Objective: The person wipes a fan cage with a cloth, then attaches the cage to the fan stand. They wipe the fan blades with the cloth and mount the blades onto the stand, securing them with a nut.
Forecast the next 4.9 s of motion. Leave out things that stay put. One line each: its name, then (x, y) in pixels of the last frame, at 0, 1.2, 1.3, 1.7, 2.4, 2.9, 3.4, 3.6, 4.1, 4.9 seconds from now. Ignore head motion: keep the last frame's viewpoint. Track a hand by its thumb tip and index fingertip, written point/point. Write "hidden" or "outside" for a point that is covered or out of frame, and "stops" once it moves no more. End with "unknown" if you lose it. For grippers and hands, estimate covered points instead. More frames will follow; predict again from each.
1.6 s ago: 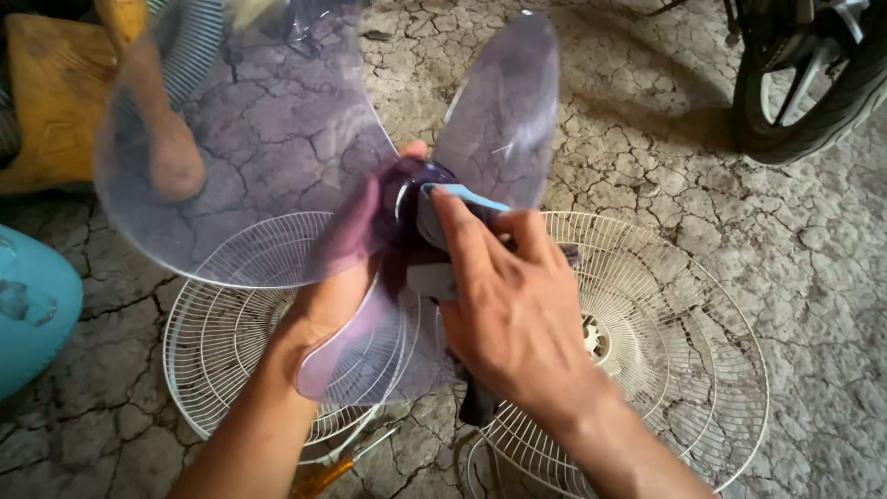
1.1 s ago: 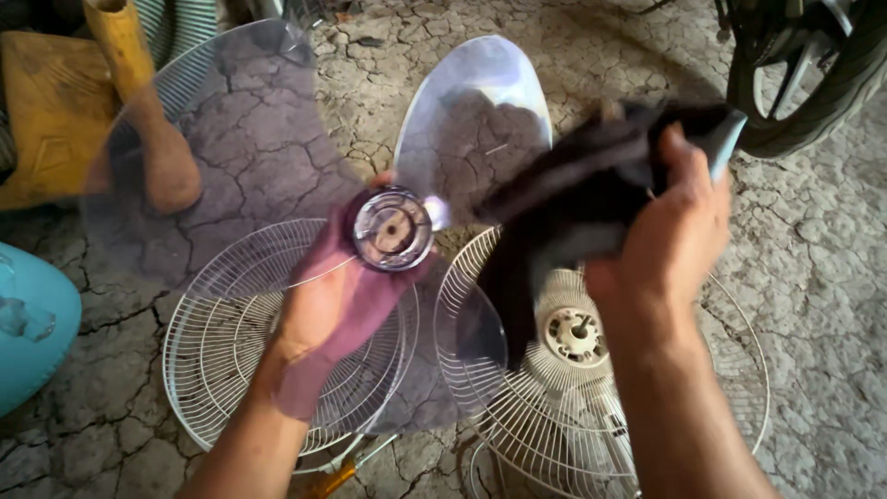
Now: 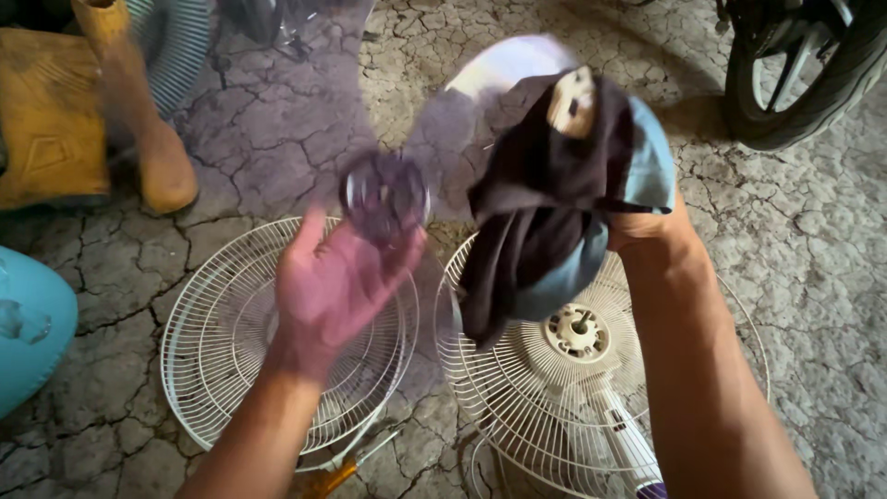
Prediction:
translucent purple fan blade: (384, 197) (346, 162) (352, 169) (373, 204) (409, 197) (425, 209) (381, 226) (396, 242) (368, 239) (352, 234)
black and light blue cloth: (561, 194) (570, 268) (596, 252) (595, 233) (422, 293) (509, 261) (420, 295) (492, 264) (461, 201) (472, 230)
left hand: (316, 206)/(372, 190) (315, 194)/(290, 123) (322, 205)/(294, 124) (347, 251)/(332, 143) (381, 252)/(391, 190) (397, 252)/(406, 201) (396, 272)/(418, 228) (410, 282)/(410, 211) (408, 304)/(406, 190) (340, 250)/(376, 185)
right hand: (583, 178)/(583, 117) (584, 196)/(560, 179) (612, 173)/(582, 159) (617, 174)/(585, 160) (436, 272)/(466, 221) (484, 237)/(554, 174) (414, 271)/(423, 226) (531, 206)/(491, 215) (452, 222)/(471, 162) (467, 239)/(460, 205)

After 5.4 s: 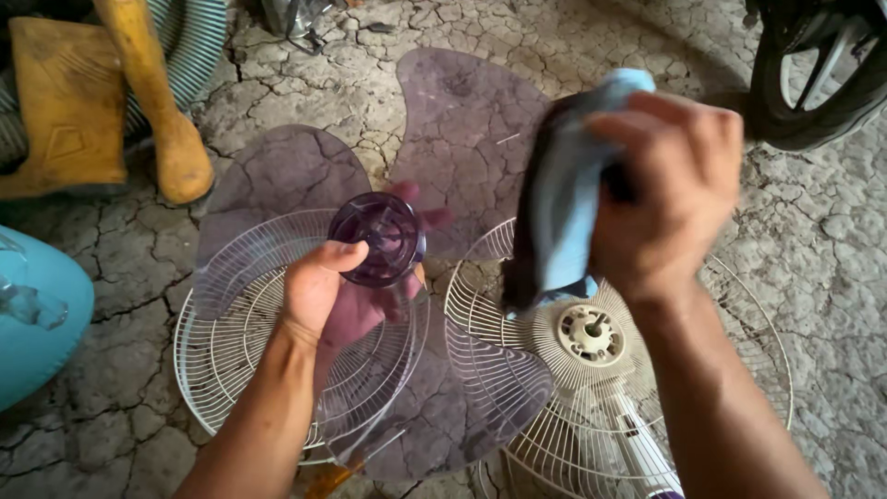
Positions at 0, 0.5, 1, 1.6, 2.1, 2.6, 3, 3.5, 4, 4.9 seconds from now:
translucent purple fan blade: (377, 238) (407, 230) (405, 242) (380, 237) (419, 241) (382, 251) (369, 291) (419, 318) (429, 316) (427, 328)
black and light blue cloth: (571, 194) (501, 231) (488, 254) (549, 216) (503, 268) (552, 232) (630, 159) (526, 205) (634, 125) (624, 107)
left hand: (358, 247)/(413, 206) (397, 245)/(439, 215) (403, 261)/(433, 207) (366, 253)/(411, 186) (423, 265)/(448, 240) (379, 292)/(406, 211) (359, 325)/(397, 254) (420, 359)/(457, 302) (430, 365)/(470, 306) (447, 394)/(468, 303)
right hand: (569, 145)/(591, 135) (482, 252)/(480, 231) (506, 249)/(505, 227) (557, 196)/(625, 148) (512, 234)/(515, 210) (588, 178)/(554, 164) (658, 109)/(639, 65) (541, 179)/(531, 174) (655, 99)/(652, 84) (589, 92)/(606, 64)

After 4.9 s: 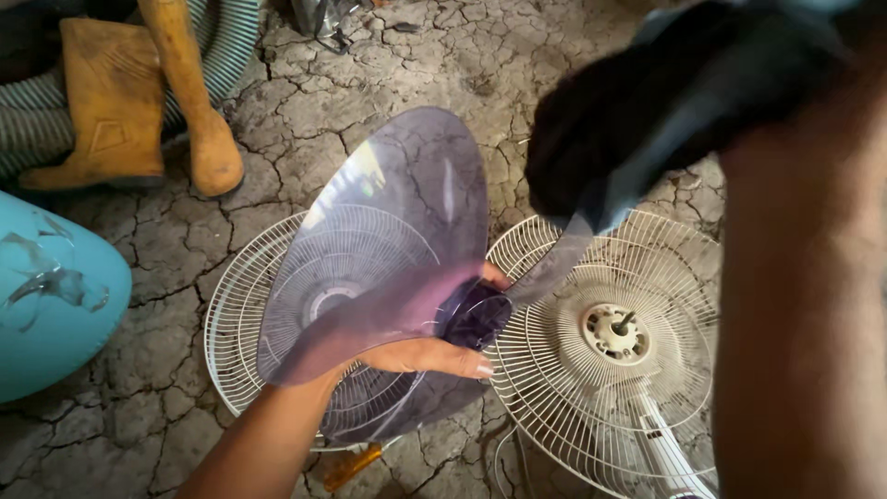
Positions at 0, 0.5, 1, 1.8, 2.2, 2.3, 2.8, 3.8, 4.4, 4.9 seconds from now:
translucent purple fan blade: (468, 313) (434, 310) (470, 199) (393, 199) (285, 184) (203, 188) (253, 217) (688, 297) (666, 293) (653, 224)
black and light blue cloth: (665, 104) (706, 141) (698, 146) (539, 154) (474, 206) (456, 213) (432, 294) stops
left hand: (487, 377)/(509, 291) (440, 373)/(474, 290) (446, 182)/(470, 166) (472, 199)/(449, 168) (285, 182)/(284, 156) (228, 193)/(227, 168) (288, 263)/(229, 139) (649, 312)/(710, 252) (639, 319)/(685, 249) (633, 247)/(666, 206)
right hand: (638, 87)/(657, 59) (518, 197)/(515, 163) (544, 164)/(545, 139) (453, 183)/(468, 148) (462, 156)/(472, 165) (452, 164)/(457, 192) (356, 239)/(342, 247) (766, 342)/(741, 317) (769, 316)/(735, 298) (779, 291)/(747, 278)

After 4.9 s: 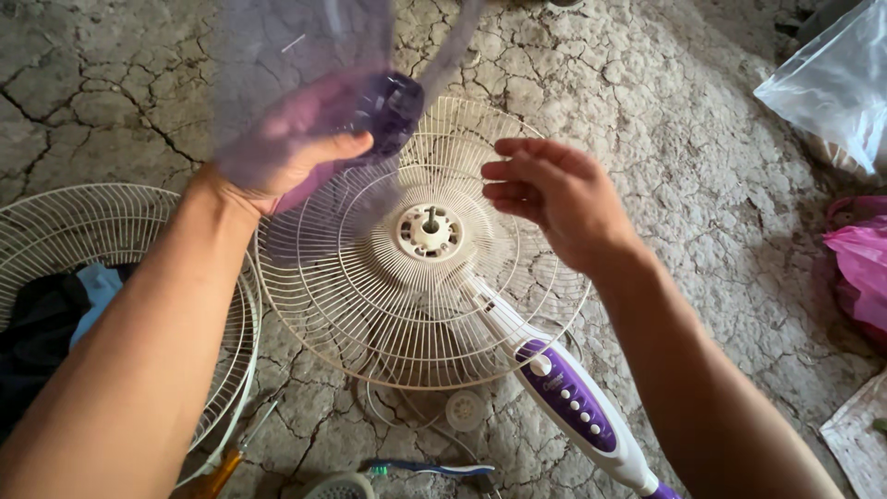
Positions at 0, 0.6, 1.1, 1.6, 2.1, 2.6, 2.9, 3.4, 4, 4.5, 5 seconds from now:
translucent purple fan blade: (384, 114) (397, 125) (429, 157) (451, 203) (444, 203) (445, 201) (445, 202) (451, 206) (455, 209) (450, 205) (445, 207)
left hand: (369, 150)/(394, 87) (374, 160)/(401, 83) (404, 188)/(435, 96) (423, 221)/(476, 137) (424, 234)/(466, 149) (427, 228)/(469, 146) (429, 234)/(471, 155) (409, 196)/(476, 140) (409, 151)/(424, 174) (409, 177)/(437, 166) (418, 296)/(399, 249)
right hand: (522, 154)/(499, 146) (506, 174)/(501, 161) (628, 116)/(573, 126) (503, 189)/(501, 149) (469, 205)/(459, 179) (471, 204)/(462, 180) (468, 205)/(461, 179) (455, 204)/(464, 193) (457, 229)/(463, 209) (456, 239)/(457, 194) (459, 208)/(470, 196)

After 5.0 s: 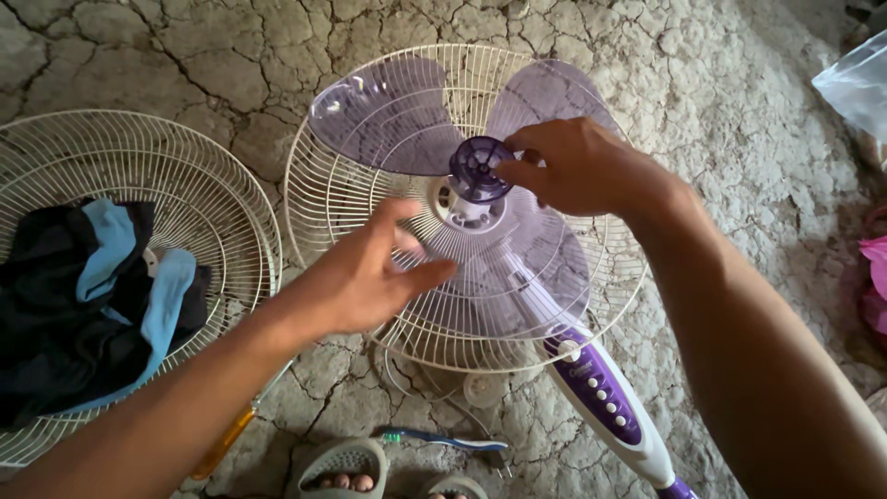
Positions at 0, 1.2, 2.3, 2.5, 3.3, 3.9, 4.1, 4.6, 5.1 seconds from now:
translucent purple fan blade: (481, 169) (471, 186) (476, 179) (473, 183) (475, 177) (471, 180) (478, 182) (479, 188) (485, 191)
left hand: (450, 263)/(432, 210) (442, 328)/(421, 307) (445, 240)/(435, 194) (463, 257)/(436, 203) (474, 267)/(428, 157) (441, 231)/(430, 219) (456, 243)/(448, 229) (437, 263)/(458, 261) (417, 203)/(416, 173)
right hand: (499, 172)/(507, 160) (500, 187)/(462, 160) (499, 190)/(488, 163) (501, 192)/(487, 159) (498, 248)/(508, 141) (526, 224)/(486, 140) (531, 181)/(493, 132) (473, 231)/(471, 164) (496, 235)/(470, 162)

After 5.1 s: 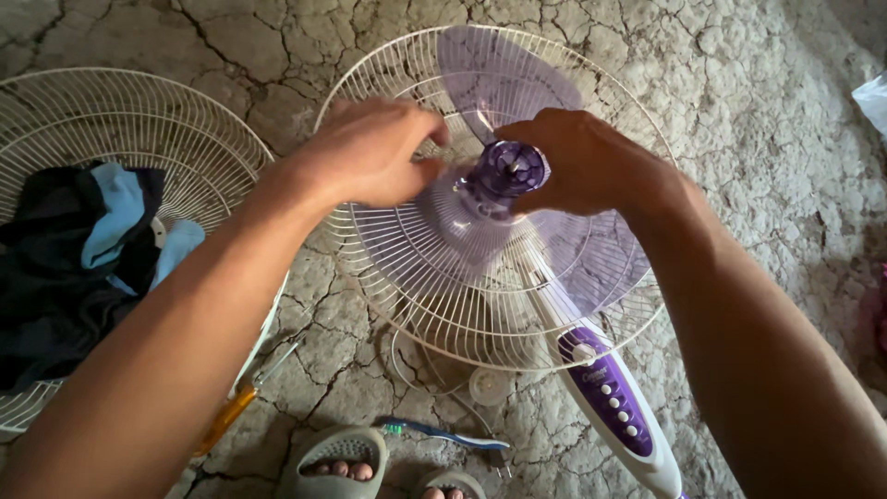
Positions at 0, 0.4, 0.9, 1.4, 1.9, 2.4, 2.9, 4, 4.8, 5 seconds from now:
left hand: (438, 177)/(438, 147) (451, 162)/(446, 151) (490, 216)/(452, 165) (495, 158)/(453, 165) (475, 173)/(453, 180) (478, 195)/(518, 149) (475, 188)/(514, 140) (475, 196)/(512, 138) (467, 190)/(513, 134) (464, 191)/(510, 134)
right hand: (515, 218)/(494, 140) (502, 216)/(511, 158) (527, 196)/(534, 121) (567, 242)/(551, 210) (570, 230)/(565, 200) (574, 228)/(555, 210) (574, 226)/(554, 206) (581, 218)/(563, 209) (572, 235)/(538, 213) (568, 244)/(553, 226)

